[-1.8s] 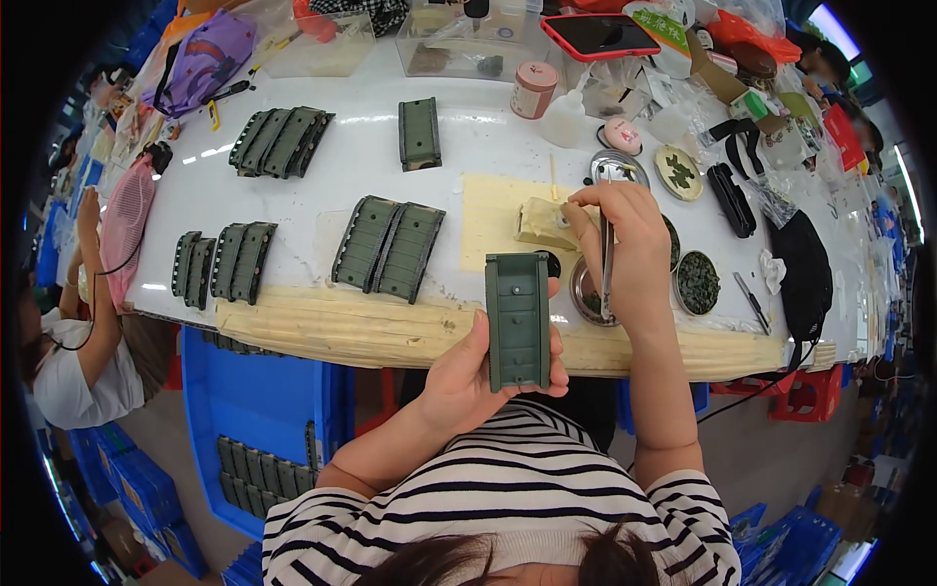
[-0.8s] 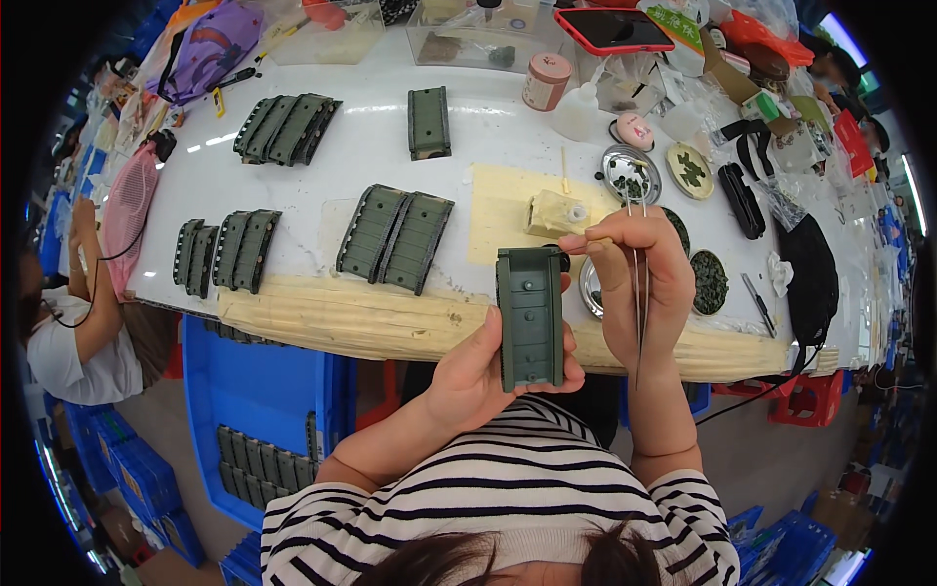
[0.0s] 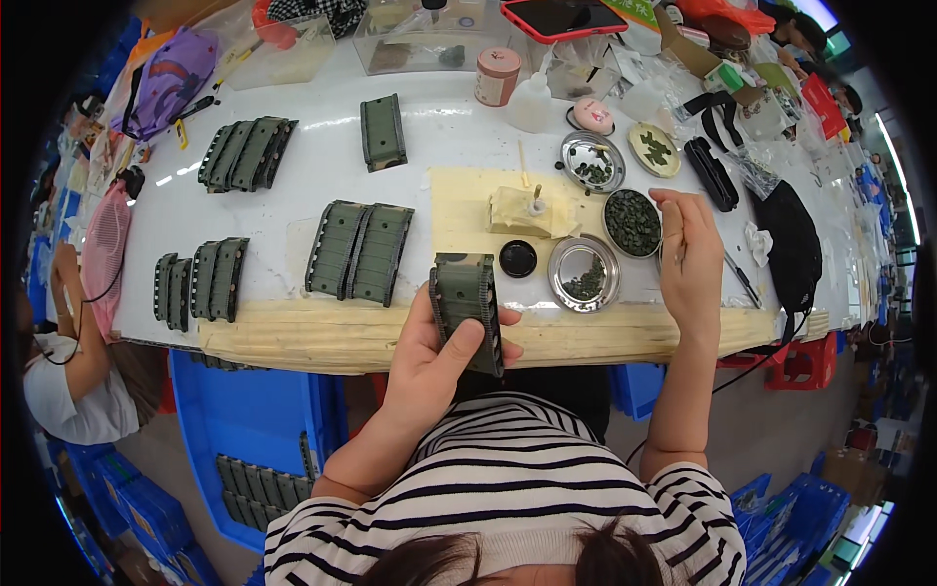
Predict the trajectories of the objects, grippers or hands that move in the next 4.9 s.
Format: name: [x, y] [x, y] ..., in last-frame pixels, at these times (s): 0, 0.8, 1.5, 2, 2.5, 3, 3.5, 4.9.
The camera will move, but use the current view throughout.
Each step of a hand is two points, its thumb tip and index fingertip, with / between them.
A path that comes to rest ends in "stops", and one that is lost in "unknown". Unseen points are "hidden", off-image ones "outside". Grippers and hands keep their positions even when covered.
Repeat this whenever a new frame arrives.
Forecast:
green toy tank hull: [467, 309] [492, 313] [491, 318] [481, 315] [473, 313] [468, 303] [468, 303] [503, 321]
metal tweezers: hidden [635, 235] [643, 237] [667, 241] [675, 263] [604, 343] [574, 387] [556, 365]
left hand: [484, 328]/[473, 285] [500, 332]/[495, 296] [497, 339]/[488, 301] [491, 333]/[483, 306] [483, 325]/[475, 294] [495, 327]/[502, 303] [482, 311]/[494, 324] [508, 347]/[447, 277]
right hand: [659, 213]/[658, 196] [638, 225]/[642, 213] [645, 223]/[649, 215] [641, 224]/[641, 205] [639, 232]/[638, 217] [541, 315]/[534, 293] [520, 335]/[512, 307] [552, 299]/[546, 275]

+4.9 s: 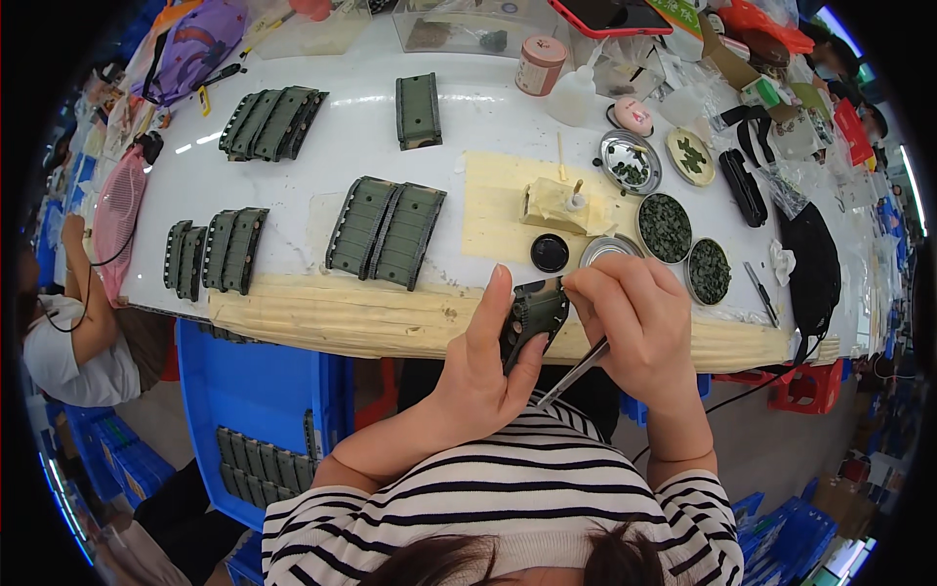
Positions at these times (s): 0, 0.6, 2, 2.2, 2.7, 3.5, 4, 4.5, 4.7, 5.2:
green toy tank hull: [533, 316] [530, 322] [539, 334] [547, 342] [515, 308] [520, 295] [534, 299] [530, 299] [534, 297] [503, 299]
metal tweezers: [583, 366] [583, 381] [720, 297] [747, 311] [635, 370] [591, 367] [576, 372] [590, 376] [676, 334] [625, 229]
left hand: [533, 342]/[481, 265] [536, 344]/[480, 265] [546, 349]/[500, 254] [551, 358]/[523, 270] [533, 327]/[549, 313] [527, 313]/[481, 232] [530, 324]/[520, 236] [534, 323]/[517, 231] [536, 315]/[523, 233] [509, 304]/[515, 248]
right hand: [584, 298]/[582, 273] [566, 311]/[576, 288] [719, 274]/[726, 279] [721, 278]/[730, 273] [557, 328]/[557, 317] [553, 293]/[563, 274] [569, 307]/[559, 265] [552, 311]/[554, 273] [612, 269]/[629, 242] [599, 192]/[602, 172]

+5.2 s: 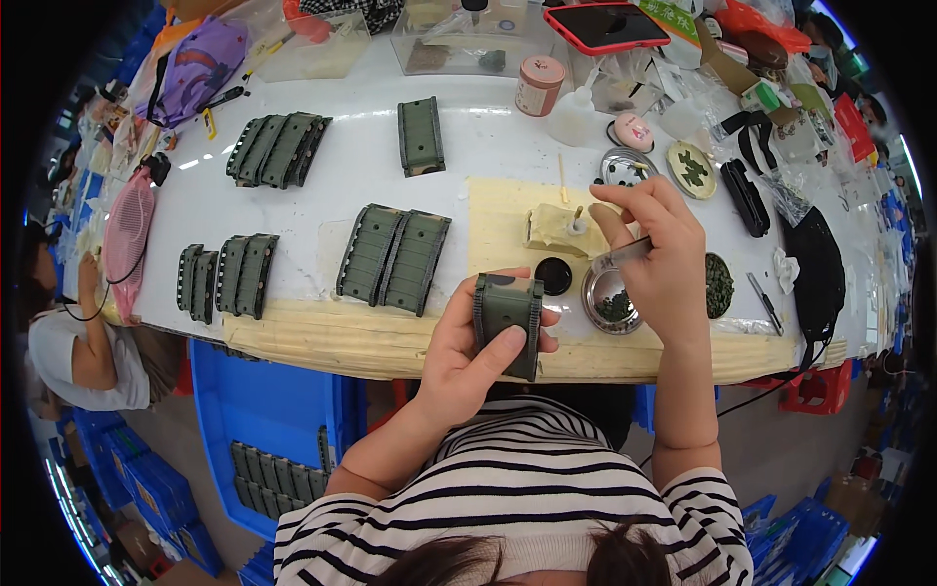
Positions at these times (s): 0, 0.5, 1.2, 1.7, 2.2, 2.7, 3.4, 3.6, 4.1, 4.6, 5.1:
green toy tank hull: [508, 324] [512, 348] [519, 357] [508, 339] [502, 325] [506, 329] [528, 323] [523, 329] stops
metal tweezers: [627, 252] [705, 341] [677, 318] [673, 287] [689, 354] [665, 339] [617, 266] [608, 263] [625, 396] stops
thin glue applicator needle: [578, 214] [622, 250] [572, 285] [604, 227] [623, 255] [567, 296] [589, 217] stops
left hand: [514, 329]/[519, 274] [490, 296]/[543, 286] [495, 303]/[549, 297] [471, 296]/[527, 268] [518, 347]/[472, 248] [537, 351]/[480, 250] [493, 340]/[532, 302] [486, 348]/[529, 306] [451, 304]/[528, 293] [457, 307]/[527, 298] [459, 307]/[533, 297]
right hand: [600, 216]/[603, 196] [622, 255]/[633, 238] [598, 274]/[585, 262] [619, 225]/[622, 217] [627, 252]/[631, 245] [590, 284]/[582, 275] [599, 217]/[604, 210] [591, 224]/[595, 212] [564, 346]/[566, 298] [558, 346]/[558, 302] [558, 346]/[557, 302]

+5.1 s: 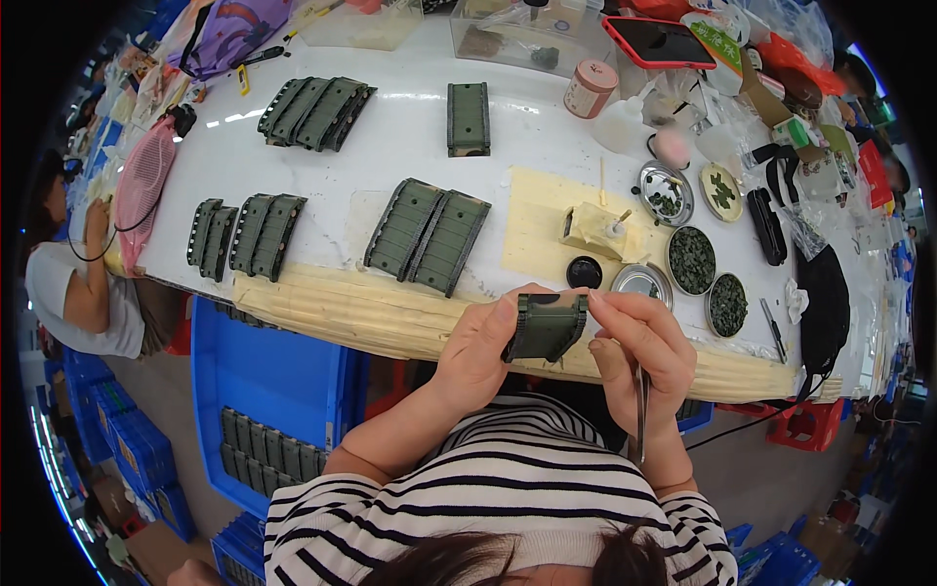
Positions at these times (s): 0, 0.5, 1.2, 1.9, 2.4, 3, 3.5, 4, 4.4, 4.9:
green toy tank hull: [548, 325] [325, 215] [379, 216] stops
green toy tank hull: [468, 119] [468, 119] [468, 119] [487, 312] [520, 337] [509, 303] [565, 341] [566, 351] stops
metal tweezers: [643, 398] [673, 382] [666, 381] [704, 395] [692, 341] [683, 322] [690, 359] [677, 356] [672, 356] hidden
left hand: [495, 291]/[564, 292] [354, 210]/[319, 178] [369, 163]/[380, 130] [475, 354]/[513, 259] [515, 361]/[508, 302] [504, 305]/[521, 245] [564, 311]/[581, 339] [563, 315]/[569, 353] [562, 306]/[569, 350] [561, 308]/[579, 346]
right hand: [586, 342]/[594, 298] [625, 322]/[630, 292] [619, 329]/[624, 300] [693, 357]/[654, 312] [673, 311]/[663, 302] [645, 308]/[649, 304] [639, 351]/[625, 344] [619, 355]/[610, 345] [622, 356]/[599, 341] unknown

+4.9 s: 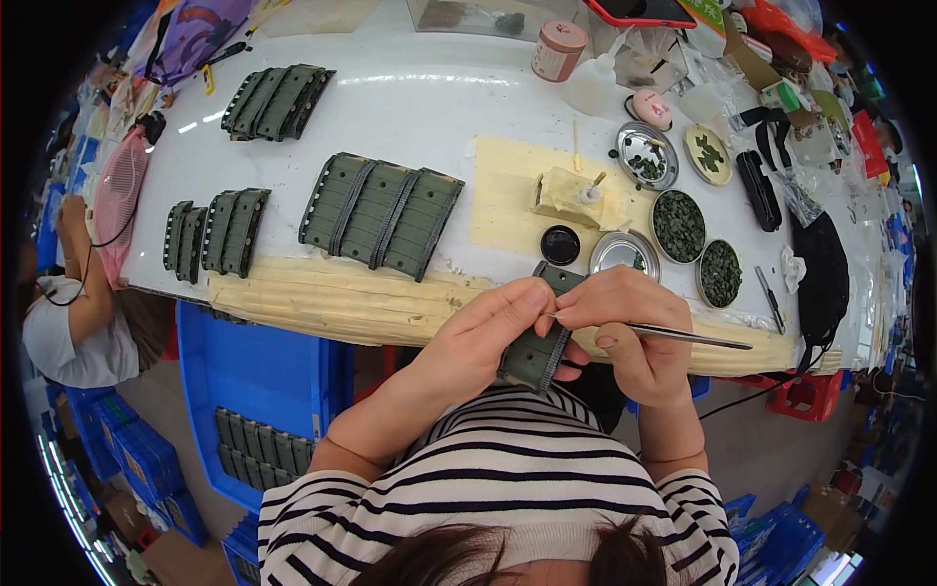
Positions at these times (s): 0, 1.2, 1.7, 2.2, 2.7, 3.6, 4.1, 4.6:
green toy tank hull: [542, 328] [439, 273] [483, 277] [486, 281] [484, 281] [485, 287] stops
metal tweezers: hidden [637, 272] [665, 319] [660, 314] [656, 312] [656, 342] [651, 376] [647, 382]
left hand: [534, 283]/[557, 323] [435, 269]/[434, 212] [478, 278]/[474, 221] [478, 279]/[482, 232] [479, 278]/[483, 234] [481, 290]/[471, 228] [482, 304]/[477, 229] [480, 307]/[479, 232]

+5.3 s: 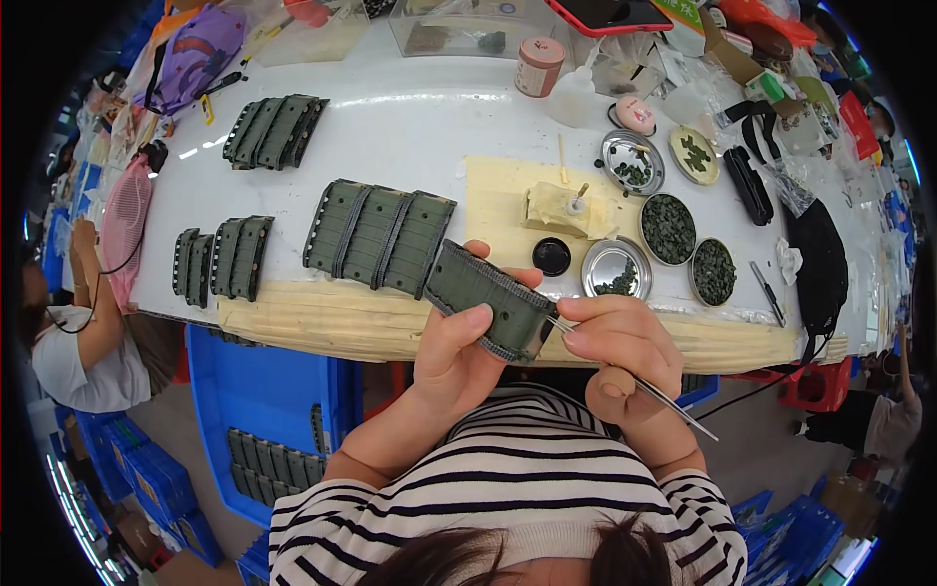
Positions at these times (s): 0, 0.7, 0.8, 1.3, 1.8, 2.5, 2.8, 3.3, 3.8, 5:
green toy tank hull: [489, 300] [492, 303] [492, 303] [474, 299] [492, 296] [555, 346] [546, 348] [535, 338] [532, 335] [477, 288]
metal tweezers: [635, 378] [630, 384] [630, 384] [699, 308] [663, 292] [648, 301] [639, 299] [613, 406] [603, 411] [639, 286]
left hand: [478, 314]/[477, 240] [482, 314]/[478, 249] [482, 314]/[479, 249] [453, 292]/[463, 242] [495, 291]/[491, 241] [539, 298]/[566, 330] [529, 295]/[552, 334] [517, 292]/[536, 321] [516, 297]/[542, 317] [474, 291]/[455, 223]
right hand: [574, 368]/[573, 333] [579, 354]/[573, 330] [578, 357]/[572, 329] [663, 282]/[638, 275] [626, 285]/[622, 283] [609, 298]/[577, 315] [599, 300]/[567, 317] [542, 402]/[553, 347] [534, 398]/[544, 342] [584, 266]/[577, 265]

